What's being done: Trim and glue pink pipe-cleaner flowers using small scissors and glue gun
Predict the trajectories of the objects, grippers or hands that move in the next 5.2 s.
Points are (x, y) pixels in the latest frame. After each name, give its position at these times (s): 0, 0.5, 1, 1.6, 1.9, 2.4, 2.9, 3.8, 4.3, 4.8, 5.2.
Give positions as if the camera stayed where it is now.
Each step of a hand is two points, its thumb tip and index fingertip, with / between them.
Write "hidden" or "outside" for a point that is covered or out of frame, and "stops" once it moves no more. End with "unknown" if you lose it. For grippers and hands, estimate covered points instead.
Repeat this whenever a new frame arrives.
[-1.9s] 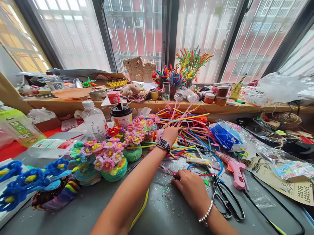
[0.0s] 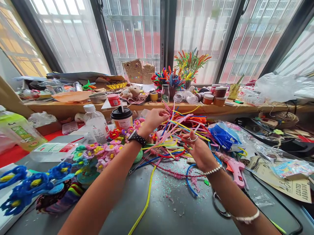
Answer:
pink pipe cleaner: (166, 129) (165, 130) (168, 127) (162, 130) (161, 127) (127, 96) (149, 190) (149, 202) (145, 197) (147, 199) (146, 200)
pink pipe cleaner: hidden hidden hidden hidden hidden (156, 28) (196, 105) (214, 162) (203, 150) (189, 173) (175, 171)
left hand: (170, 118)/(170, 117) (170, 122)/(171, 122) (144, 75)/(150, 79) (166, 99)/(164, 99) (164, 94)/(165, 96) (115, 50)/(127, 51) (150, 138)/(154, 136) (171, 161)/(170, 166) (164, 155)/(162, 161) (160, 154)/(160, 155) (161, 155)/(160, 152)
right hand: (190, 131)/(184, 140) (175, 117)/(172, 118) unknown

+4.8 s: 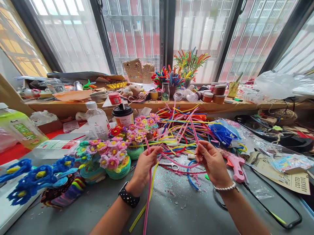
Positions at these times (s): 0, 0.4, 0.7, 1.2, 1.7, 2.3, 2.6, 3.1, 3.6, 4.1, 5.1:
pink pipe cleaner: (149, 191) (148, 191) (148, 192) (147, 192) (149, 192) (143, 193) (141, 193) stops
pink pipe cleaner: (190, 166) (177, 164) (176, 164) (174, 169) (170, 165) (171, 157) (171, 157) (173, 154) (171, 156) (171, 156) (172, 153)
left hand: (162, 148)/(161, 150) (163, 148)/(162, 147) (161, 148)/(160, 147) (161, 149)/(160, 150) (162, 149)/(160, 154) (160, 147)/(160, 149) (161, 148)/(160, 149) (159, 147)/(158, 152) (158, 146)/(157, 150) (156, 145)/(156, 149) (154, 144)/(153, 149)
right hand: (199, 146)/(198, 144) (182, 158)/(180, 160) (180, 160)/(179, 163) (178, 162)/(177, 165) (172, 171)/(169, 158) (179, 163)/(175, 168) (180, 163)/(174, 166) (185, 166)/(180, 153) (184, 163)/(179, 164) (184, 163)/(180, 164) (187, 157)/(185, 161)

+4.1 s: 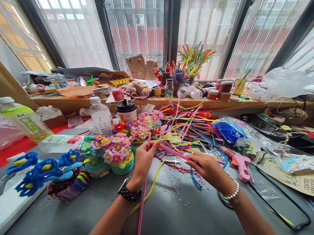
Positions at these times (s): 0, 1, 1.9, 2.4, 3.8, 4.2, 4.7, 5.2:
pink pipe cleaner: (144, 191) (143, 189) (153, 186) (158, 197) (160, 176) (159, 179) (158, 177) (157, 176)
pink pipe cleaner: (175, 153) (176, 149) (174, 159) (172, 156) (175, 155) (173, 155) (175, 157) (173, 155)
left hand: (160, 142)/(160, 146) (158, 140)/(157, 145) (161, 141)/(174, 143) (164, 143)/(175, 145) (169, 146)/(171, 149) (167, 146)/(170, 145) (168, 145)/(170, 146) (168, 146)/(171, 149)
right hand: (189, 160)/(184, 161) (192, 154)/(189, 158) (176, 166)/(172, 154) (162, 187)/(157, 186) (183, 156)/(175, 163) (180, 159)/(174, 171) (180, 157)/(176, 157) (178, 161)/(175, 174)

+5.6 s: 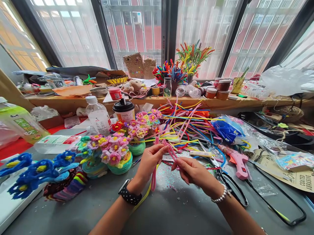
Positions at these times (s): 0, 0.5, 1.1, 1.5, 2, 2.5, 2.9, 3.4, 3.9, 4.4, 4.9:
pink pipe cleaner: (154, 175) (151, 179) (151, 179) (158, 142) (150, 179) (150, 180) (154, 178) (155, 176) (153, 174) (152, 172) (148, 183)
pink pipe cleaner: (172, 152) (169, 157) (174, 157) (175, 156) (175, 155) (175, 157) (175, 155) (172, 156) (172, 154) (176, 149) (187, 148)
left hand: (169, 147)/(170, 152) (171, 150)/(168, 156) (170, 150)/(167, 155) (170, 151)/(171, 152) (170, 149)/(172, 150) (171, 149)/(172, 152) (168, 147)/(171, 146) (167, 146)/(170, 145) (163, 144)/(165, 145) (162, 143)/(162, 144) (173, 158)/(173, 159)
right hand: (176, 159)/(173, 172) (174, 161)/(177, 177) (180, 160)/(188, 174) (183, 157)/(186, 171) (181, 159)/(184, 172) (180, 159)/(182, 174) (182, 157)/(181, 169) (179, 162)/(178, 174) (181, 160)/(180, 165) (189, 155)/(189, 158) (210, 138)/(206, 140)

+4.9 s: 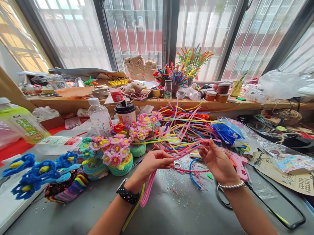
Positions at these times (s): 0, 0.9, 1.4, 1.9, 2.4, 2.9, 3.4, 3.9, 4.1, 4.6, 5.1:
pink pipe cleaner: (149, 184) (149, 191) (149, 197) (150, 199) (163, 201) (160, 201) (157, 182) (160, 178) (162, 181) (162, 178) (159, 200)
pink pipe cleaner: (187, 150) (188, 163) (188, 166) (188, 168) (181, 167) (181, 166) (169, 144) (165, 142) (169, 143) (165, 141) (188, 164)
cream-colored utility knife: (201, 156) (201, 156) (201, 156) (201, 156) (201, 156) (201, 156) (201, 156) (201, 156) (199, 156) (204, 146) (159, 155)
left hand: (174, 160)/(173, 161) (179, 179)/(178, 182) (179, 184)/(175, 185) (180, 187)/(177, 189) (184, 177)/(185, 183) (183, 174)/(186, 183) (170, 152)/(174, 152) (167, 151)/(171, 148) (169, 153)/(173, 150) (166, 150)/(170, 147) (182, 171)/(191, 172)
right hand: (210, 140)/(206, 142) (208, 144)/(205, 144) (208, 145)/(203, 144) (205, 146)/(202, 145) (190, 152)/(186, 152) (189, 152)/(187, 151) (216, 146)/(213, 146) (219, 171)/(218, 170) (208, 159)/(204, 160) (208, 149)/(206, 150) (163, 159)/(164, 164)

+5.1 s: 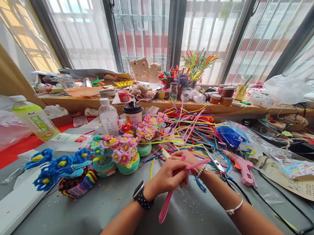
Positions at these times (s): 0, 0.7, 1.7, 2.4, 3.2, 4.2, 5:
pink pipe cleaner: (168, 198) (168, 201) (168, 203) (168, 202) (172, 192) (172, 195) (162, 165)
pink pipe cleaner: (196, 164) (199, 167) (200, 169) (199, 168) (190, 153) (195, 160) (149, 131)
cream-colored utility knife: (166, 155) (154, 152) (154, 152) (154, 152) (154, 152) (154, 152) hidden
pink pipe-cleaner flower with yellow stem: hidden hidden (165, 139) (179, 129) (176, 100) (162, 115) (161, 116)
left hand: (191, 171)/(199, 173) (192, 174)/(199, 179) (193, 176)/(199, 182) (193, 177)/(199, 181) (185, 162)/(192, 162) (188, 167)/(193, 173) (155, 140)/(157, 137)
right hand: (170, 159)/(171, 164) (160, 151)/(156, 151) (173, 145)/(166, 141) (179, 136)/(181, 133) (171, 103)/(171, 104) (164, 117)/(162, 116) (173, 144)/(174, 142)

